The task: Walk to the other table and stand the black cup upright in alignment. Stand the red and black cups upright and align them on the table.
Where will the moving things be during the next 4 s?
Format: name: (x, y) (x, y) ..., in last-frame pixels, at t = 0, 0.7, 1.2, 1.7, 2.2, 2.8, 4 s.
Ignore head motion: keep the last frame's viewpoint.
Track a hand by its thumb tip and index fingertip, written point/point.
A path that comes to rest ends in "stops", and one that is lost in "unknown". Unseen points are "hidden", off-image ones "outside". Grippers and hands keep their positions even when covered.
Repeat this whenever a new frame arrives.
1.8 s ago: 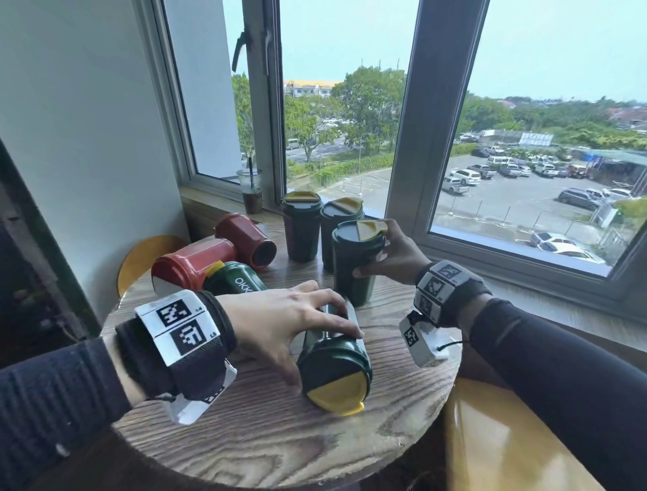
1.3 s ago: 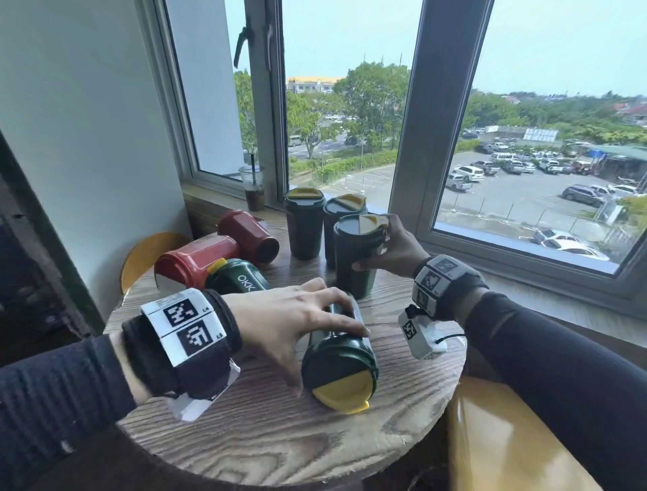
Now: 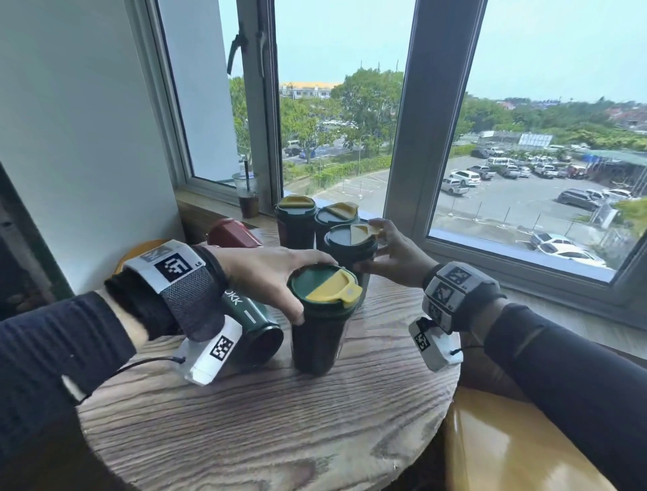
dark green cup with yellow lid flap: (322, 319) (327, 301) (324, 300) (324, 299) (324, 297) (322, 280) (322, 280)
dark green cup with yellow lid flap: (246, 324) (246, 324) (246, 324) (246, 324) (246, 324) (246, 324) (226, 309)
red cup with white lid flap: (178, 266) (178, 266) (178, 266) (178, 266) (178, 266) (178, 266) (147, 276)
left hand: (305, 323)/(340, 266) (334, 302)/(338, 245) (336, 300)/(335, 244) (335, 299)/(334, 244) (339, 298)/(340, 243) (251, 278)/(269, 241) (158, 282)/(194, 280)
right hand: (353, 265)/(367, 223) (355, 267)/(367, 225) (355, 265)/(366, 224) (357, 266)/(365, 226) (357, 265)/(365, 224) (324, 233)/(324, 204) (203, 324)/(238, 263)

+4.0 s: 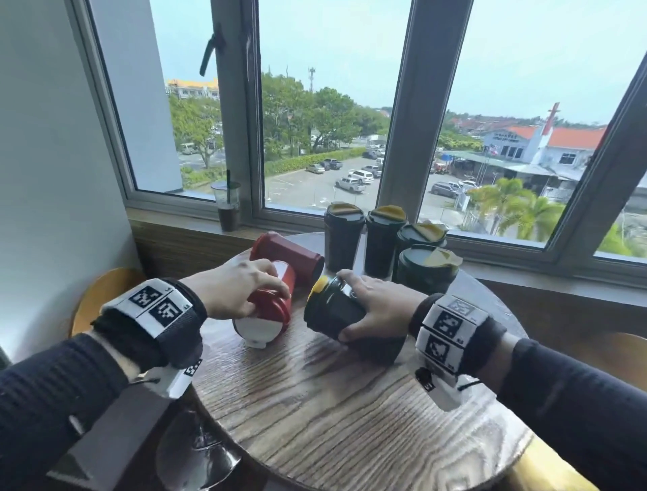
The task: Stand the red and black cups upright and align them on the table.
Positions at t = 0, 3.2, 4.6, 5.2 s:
dark green cup with yellow lid flap: (352, 318) (375, 302) stops
red cup with white lid flap: (265, 302) (239, 298) (225, 273) (245, 272)
left hand: (255, 307)/(293, 298) (233, 322)/(295, 293) (252, 283)/(304, 244) (277, 284)/(302, 245)
right hand: (337, 337)/(336, 273) (350, 287)/(408, 277) (353, 291)/(412, 278) (355, 293)/(417, 277)

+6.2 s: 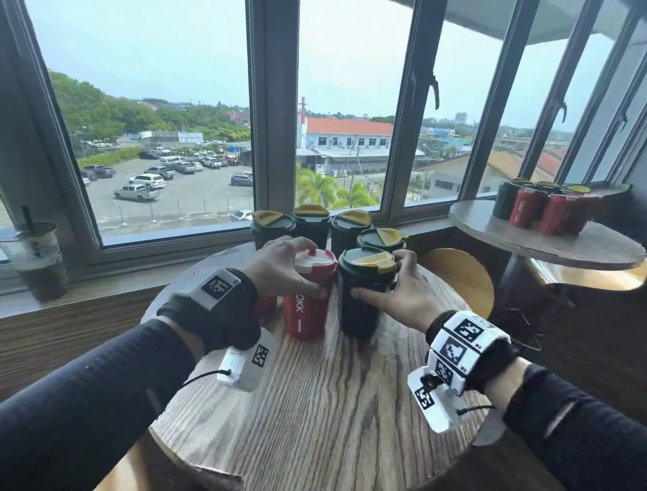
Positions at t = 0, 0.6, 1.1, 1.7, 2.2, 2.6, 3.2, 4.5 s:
red cup with white lid flap: (307, 295) (305, 292) (298, 292) (297, 289) (295, 289) (296, 288) (297, 289) (303, 297)
red cup with white lid flap: (265, 305) (265, 305) (229, 295) (212, 267) (209, 274) (224, 274) (258, 269) (264, 266)
left hand: (326, 292)/(320, 249) (217, 303)/(222, 250) (206, 315)/(226, 272) (201, 270)/(225, 231) (213, 277)/(236, 229) (224, 279)/(233, 222) (264, 270)/(258, 220) (320, 298)/(335, 253)
right hand: (352, 291)/(390, 254) (289, 278)/(308, 231) (280, 287)/(299, 243) (280, 284)/(298, 243) (280, 283)/(297, 242) (284, 288)/(298, 243) (288, 294)/(298, 243) (345, 293)/(387, 248)

